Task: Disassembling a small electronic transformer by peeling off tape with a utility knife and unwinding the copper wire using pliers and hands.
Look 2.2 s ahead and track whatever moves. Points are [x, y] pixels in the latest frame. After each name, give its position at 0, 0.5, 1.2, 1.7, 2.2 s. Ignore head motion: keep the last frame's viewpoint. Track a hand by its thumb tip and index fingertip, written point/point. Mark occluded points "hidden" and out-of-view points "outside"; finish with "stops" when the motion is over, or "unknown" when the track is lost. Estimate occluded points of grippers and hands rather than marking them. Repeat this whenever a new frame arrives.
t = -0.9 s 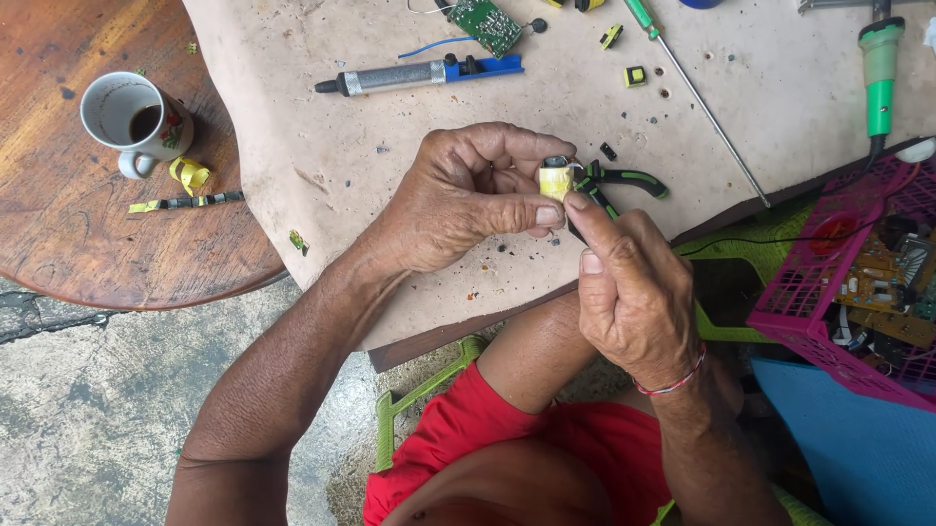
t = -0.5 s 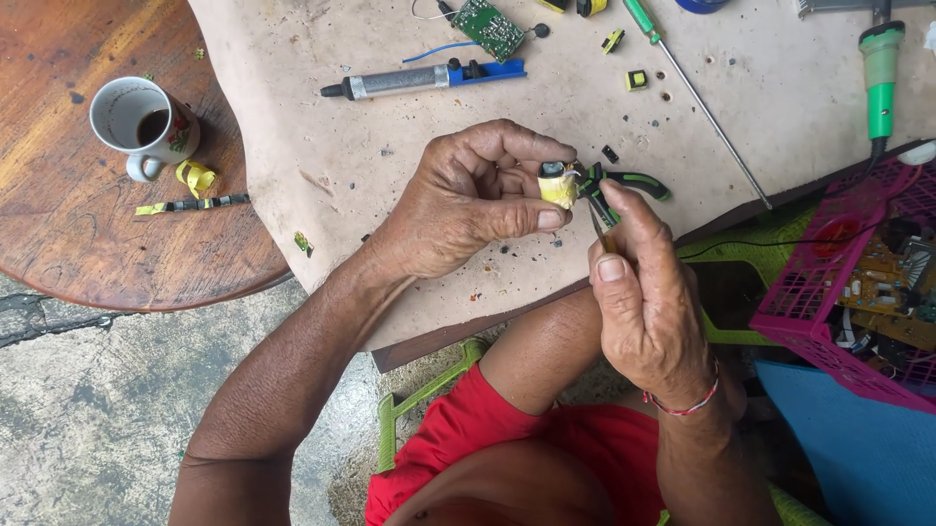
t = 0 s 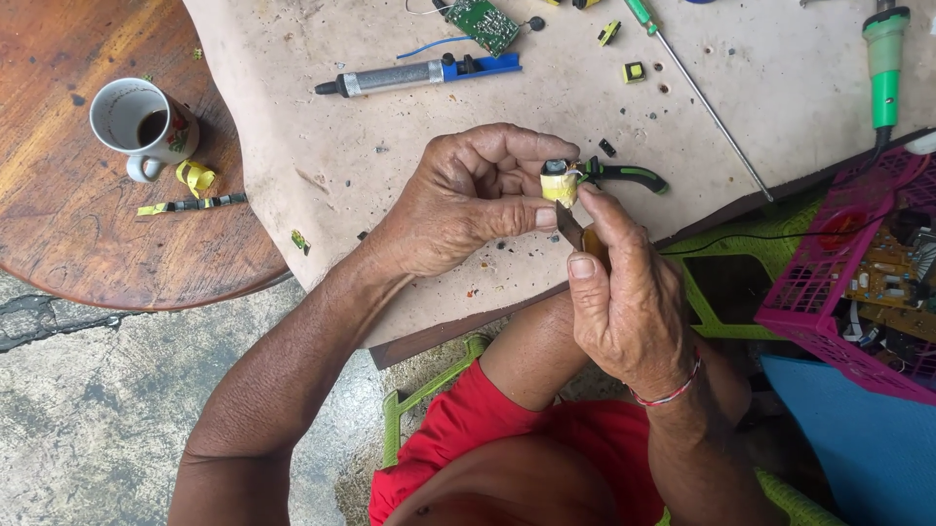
small yellow-taped transformer: [559, 181] [558, 186] [565, 196] [554, 187] [537, 173]
utility knife with yellow handle: [582, 238] [572, 225] [603, 221] [610, 200] [597, 204]
right hand: [579, 258]/[592, 191] [571, 243]/[586, 192] [618, 238]/[594, 227] [610, 220]/[605, 188] [609, 228]/[603, 187]

